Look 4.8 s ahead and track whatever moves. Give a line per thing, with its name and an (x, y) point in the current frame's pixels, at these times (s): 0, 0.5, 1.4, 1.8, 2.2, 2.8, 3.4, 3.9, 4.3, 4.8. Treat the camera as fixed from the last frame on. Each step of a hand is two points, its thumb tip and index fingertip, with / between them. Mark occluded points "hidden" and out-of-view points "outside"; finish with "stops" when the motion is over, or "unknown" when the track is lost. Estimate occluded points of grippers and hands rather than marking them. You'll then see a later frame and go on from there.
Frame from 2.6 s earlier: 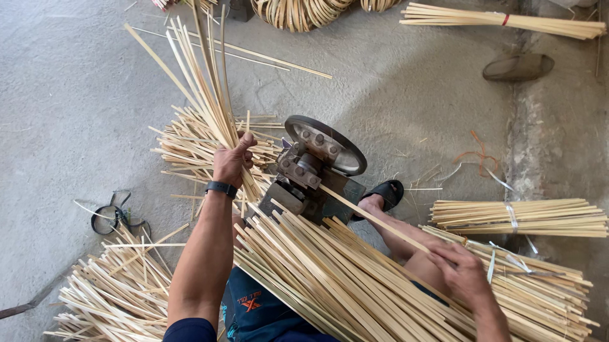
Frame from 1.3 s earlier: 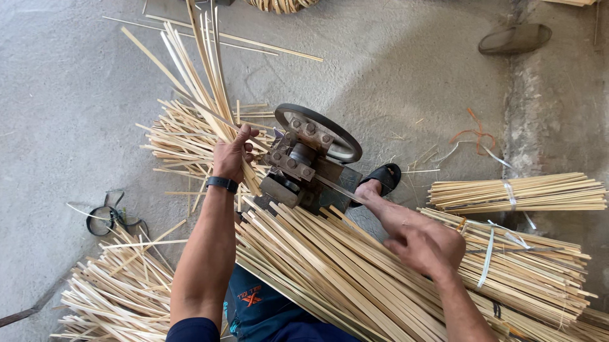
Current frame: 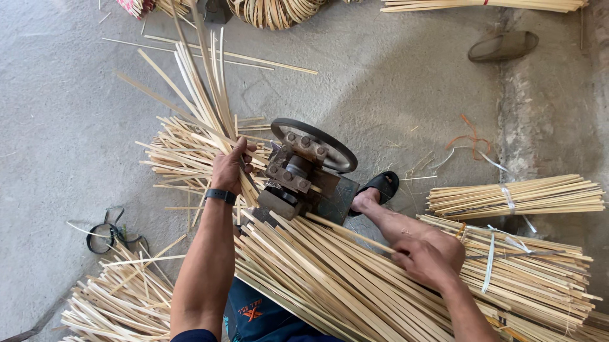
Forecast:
fanned bunch of thin bamboo strips: (213, 114) (186, 108) (164, 117) (199, 120) (207, 115) (189, 115) (189, 112) (197, 118) (186, 114) (178, 115)
flat bamboo strip: (376, 245) (378, 217) hidden hidden hidden hidden hidden hidden hidden hidden
flat bamboo strip: hidden hidden (396, 233) (376, 220) hidden hidden hidden hidden hidden hidden
flat bamboo strip: hidden hidden hidden hidden (391, 247) (387, 223) hidden hidden hidden hidden
flat bamboo strip: hidden hidden hidden hidden hidden hidden (407, 231) (360, 212) hidden hidden
left hand: (241, 137)/(245, 144) (218, 132)/(221, 140) (197, 130)/(203, 139) (238, 142)/(233, 140) (237, 136)/(240, 138) (224, 136)/(223, 140) (221, 131)/(228, 140) (238, 141)/(236, 145) (221, 133)/(223, 134) (209, 134)/(213, 140)
right hand: (394, 257)/(394, 251) (386, 222)/(386, 217) (434, 256)/(434, 249) (398, 244)/(402, 231) (408, 254)/(410, 248) (410, 240)/(414, 234) (425, 244)/(422, 238) (382, 239)/(383, 230) (414, 253)/(412, 248) (408, 261)/(410, 247)

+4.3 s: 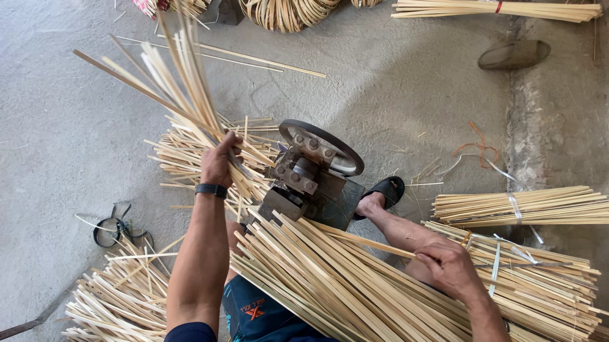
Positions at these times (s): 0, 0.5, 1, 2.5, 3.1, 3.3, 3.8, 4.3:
fanned bunch of thin bamboo strips: (198, 112) (190, 113) (203, 114) (210, 116) (209, 112) (193, 113) (218, 115) (199, 111)
flat bamboo strip: (395, 251) (396, 246) (398, 231) hidden hidden hidden hidden hidden
flat bamboo strip: hidden hidden hidden hidden (396, 252) (402, 233) (346, 204) hidden
left hand: (230, 133)/(232, 133) (219, 133)/(223, 139) (237, 138)/(234, 134) (240, 141)/(241, 144) (239, 136)/(243, 138) (224, 134)/(229, 138) (254, 143)/(252, 148) (232, 134)/(236, 139)
right hand: (418, 260)/(416, 254) (412, 267)/(414, 253) (438, 260)/(435, 251) (392, 238)/(394, 227) (423, 266)/(421, 260) (431, 253)/(430, 248) (396, 262)/(402, 250) (426, 251)/(426, 246)

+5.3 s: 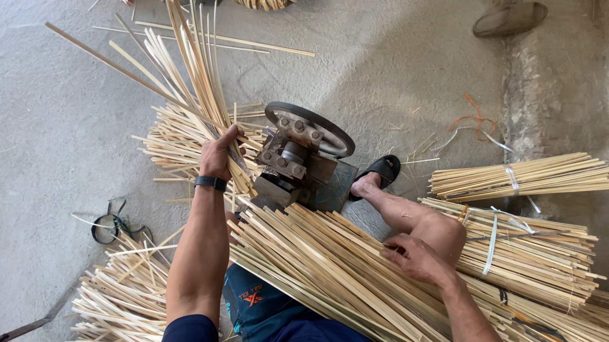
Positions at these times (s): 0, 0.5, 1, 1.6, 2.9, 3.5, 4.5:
fanned bunch of thin bamboo strips: (206, 103) (169, 109) (202, 110) (179, 102) (198, 106) (183, 104) (199, 112)
flat bamboo strip: hidden (392, 227) (375, 202) hidden hidden hidden hidden
left hand: (234, 126)/(240, 131) (204, 122)/(210, 129) (240, 134)/(242, 131) (216, 119)/(222, 122) (241, 135)/(239, 136) (217, 122)/(224, 127) (242, 138)/(242, 132)
right hand: (385, 256)/(387, 248) (438, 242)/(440, 235) (406, 222)/(408, 217) (402, 258)/(402, 256) (396, 223)/(399, 208) (428, 233)/(428, 225) (397, 228)/(397, 215)

